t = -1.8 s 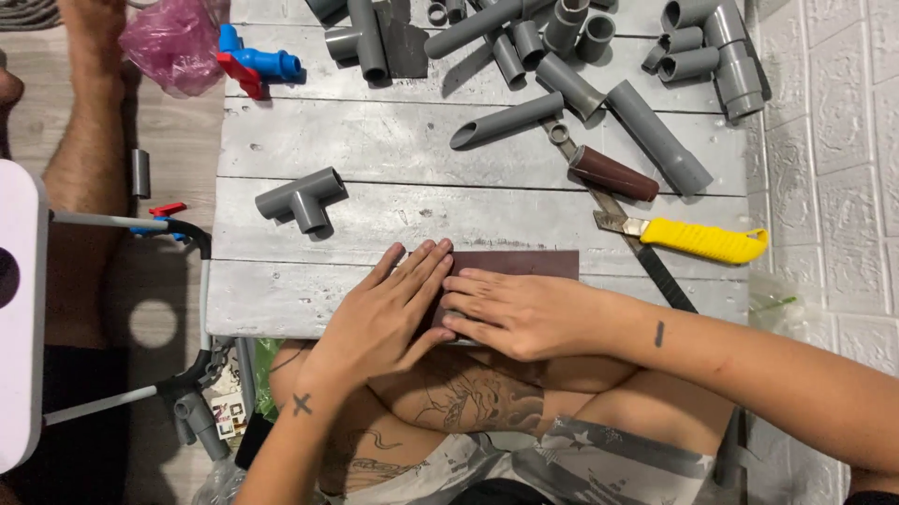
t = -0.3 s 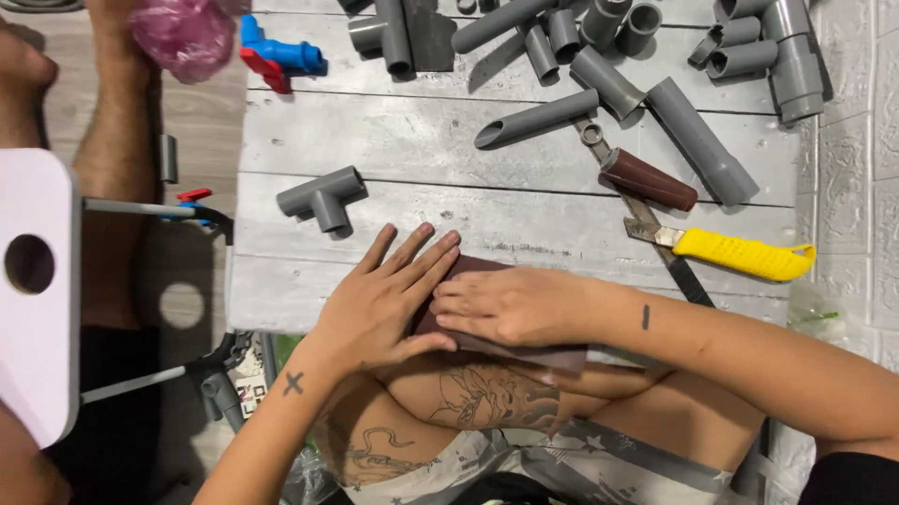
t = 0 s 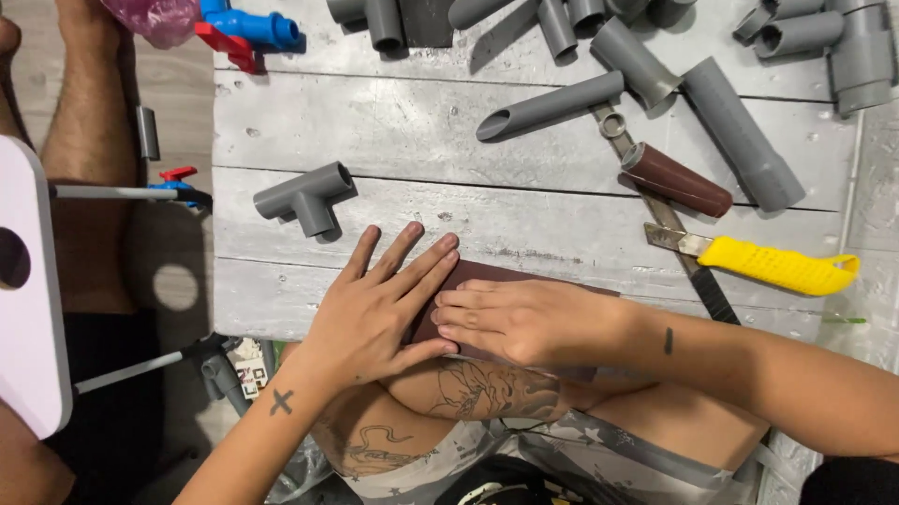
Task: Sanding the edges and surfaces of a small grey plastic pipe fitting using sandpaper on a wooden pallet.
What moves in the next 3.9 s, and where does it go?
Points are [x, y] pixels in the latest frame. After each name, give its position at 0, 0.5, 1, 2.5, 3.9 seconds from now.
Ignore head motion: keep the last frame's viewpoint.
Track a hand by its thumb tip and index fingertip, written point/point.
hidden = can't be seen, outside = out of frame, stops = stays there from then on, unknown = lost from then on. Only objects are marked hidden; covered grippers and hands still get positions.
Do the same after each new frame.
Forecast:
reddish-brown sandpaper sheet: [511, 311] [508, 323] [517, 322] [521, 338] [520, 333]
left hand: [459, 347]/[456, 249] [463, 355]/[460, 255] [451, 344]/[456, 256] [455, 359]/[464, 269] [458, 355]/[461, 265]
right hand: [476, 335]/[441, 324] [548, 380]/[527, 334] [486, 358]/[453, 325] [530, 421]/[520, 329] [518, 386]/[504, 309]

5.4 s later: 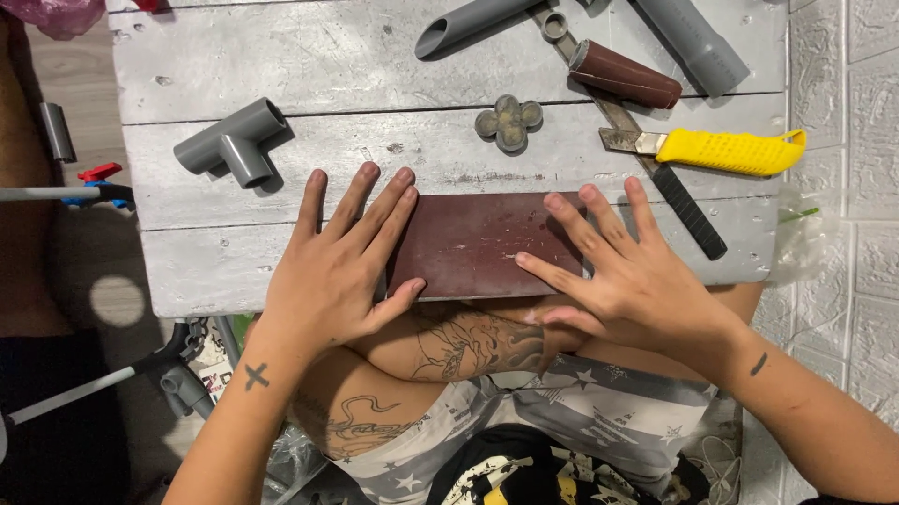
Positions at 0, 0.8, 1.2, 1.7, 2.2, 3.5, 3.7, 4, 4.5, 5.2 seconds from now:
reddish-brown sandpaper sheet: [487, 245] [472, 229] [472, 224] [470, 224] [469, 228] [456, 239] [439, 245] [437, 250] [438, 248] [442, 243]
left hand: [425, 277]/[411, 183] [512, 266]/[425, 213] [511, 269]/[424, 202] [513, 271]/[433, 201] [513, 271]/[431, 205] [503, 279]/[406, 225] [486, 290]/[387, 235] [481, 290]/[386, 237] [481, 290]/[380, 239] [488, 287]/[383, 234]
right hand: [540, 315]/[522, 250] [528, 301]/[514, 247] [534, 300]/[510, 243] [521, 284]/[490, 233] [531, 305]/[506, 251] [523, 340]/[499, 230] [525, 306]/[530, 189] [497, 336]/[476, 229] [502, 282]/[495, 170] [476, 298]/[455, 221]

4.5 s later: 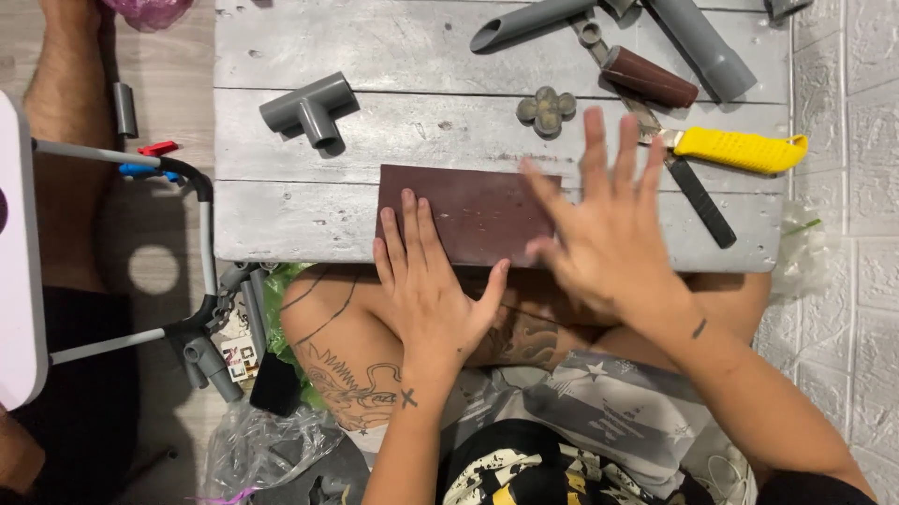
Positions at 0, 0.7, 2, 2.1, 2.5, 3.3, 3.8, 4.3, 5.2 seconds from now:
right hand: [526, 247]/[524, 151] [499, 266]/[485, 197] [499, 275]/[475, 203] [473, 267]/[452, 188] [495, 275]/[471, 202] [544, 309]/[502, 244] [511, 271]/[494, 183] [509, 277]/[497, 201] [496, 283]/[478, 209]

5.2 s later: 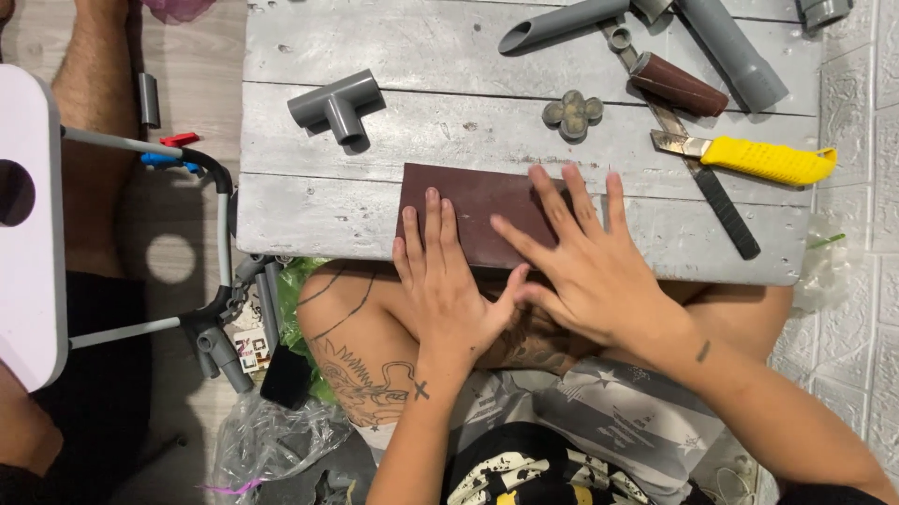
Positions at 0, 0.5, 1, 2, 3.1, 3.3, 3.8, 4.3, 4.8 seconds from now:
reddish-brown sandpaper sheet: [489, 219] [493, 218] [491, 220] [494, 218] [514, 215] [518, 212] [517, 217] [531, 213] [531, 224]
small grey clover-shaped plastic fitting: [573, 114] [573, 114] [573, 114] [528, 229] hidden hidden hidden hidden hidden
left hand: [535, 269]/[445, 204] [530, 268]/[430, 204] [515, 271]/[432, 204] [502, 254]/[433, 202] [505, 261]/[442, 177] [505, 261]/[443, 171] [518, 256]/[441, 172] [530, 261]/[445, 171] [528, 269]/[449, 182]
right hand: [513, 291]/[497, 215] [504, 291]/[486, 220] [482, 273]/[466, 199] [543, 266]/[512, 224] [472, 225]/[454, 194] [483, 225]/[457, 190] [562, 252]/[530, 222] [501, 218]/[476, 182] [538, 248]/[511, 220]

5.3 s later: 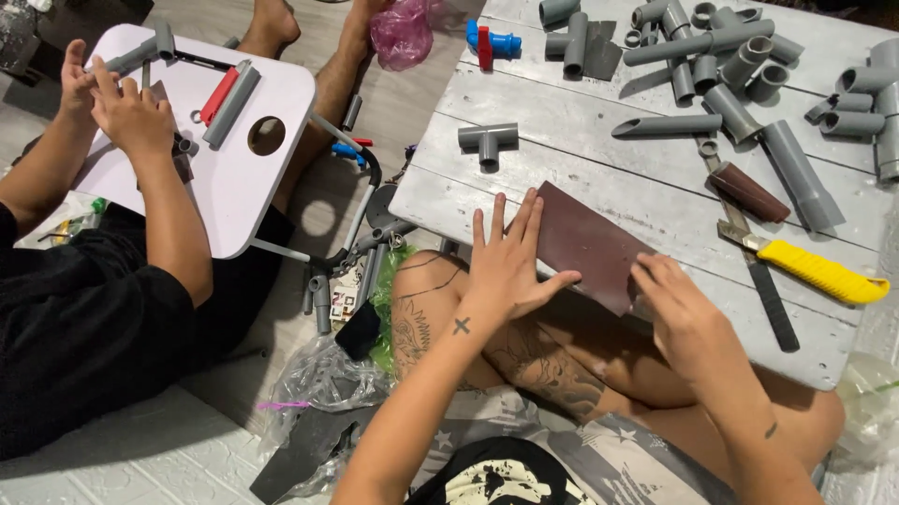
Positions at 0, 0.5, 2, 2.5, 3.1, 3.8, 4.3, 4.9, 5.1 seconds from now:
reddish-brown sandpaper sheet: [586, 250] [597, 237] [586, 232] [584, 234] [592, 235] [593, 236] [595, 234] [588, 231] [598, 230]
small grey clover-shaped plastic fitting: hidden hidden [634, 265] [594, 225] [598, 224] [623, 246] [643, 263] [634, 274] [628, 291]
left hand: [578, 275]/[534, 198] [583, 265]/[546, 184] [583, 257]/[549, 177] [581, 256]/[547, 176] [588, 258]/[557, 179] [578, 262]/[552, 177] [586, 259]/[553, 176] [585, 260]/[556, 176] [586, 262]/[582, 197]
right hand: [661, 311]/[634, 266] [574, 222]/[564, 194] [630, 280]/[635, 238] [589, 235]/[587, 201] [594, 235]/[590, 200] [570, 216]/[565, 189] [641, 272]/[635, 240] [645, 284]/[632, 257] [662, 300]/[649, 274]

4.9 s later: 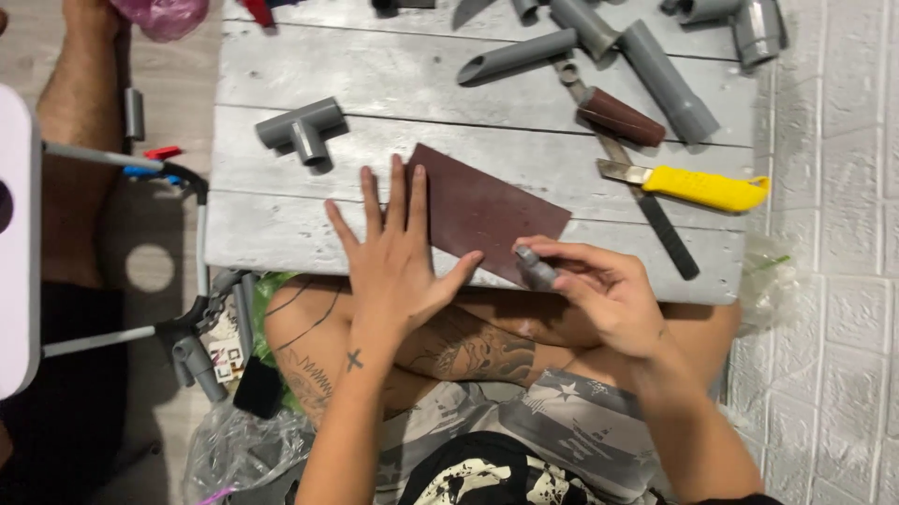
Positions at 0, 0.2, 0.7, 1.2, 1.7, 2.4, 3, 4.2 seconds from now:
small grey clover-shaped plastic fitting: [537, 268] [534, 291] [550, 314] [548, 356] [548, 339] [556, 334] [560, 334] [551, 330]
left hand: [483, 256]/[419, 166] [480, 276]/[449, 202] [546, 339]/[545, 273] [554, 371]/[552, 354] [540, 354]/[534, 300] [547, 363]/[557, 333] [542, 350]/[538, 309] [533, 356]/[541, 300]
right hand: [551, 278]/[530, 246] [572, 289]/[552, 266] [558, 336]/[549, 295] [552, 369]/[556, 325] [553, 358]/[610, 322] [564, 352]/[538, 306] [564, 351]/[559, 322] [555, 364]/[554, 358]

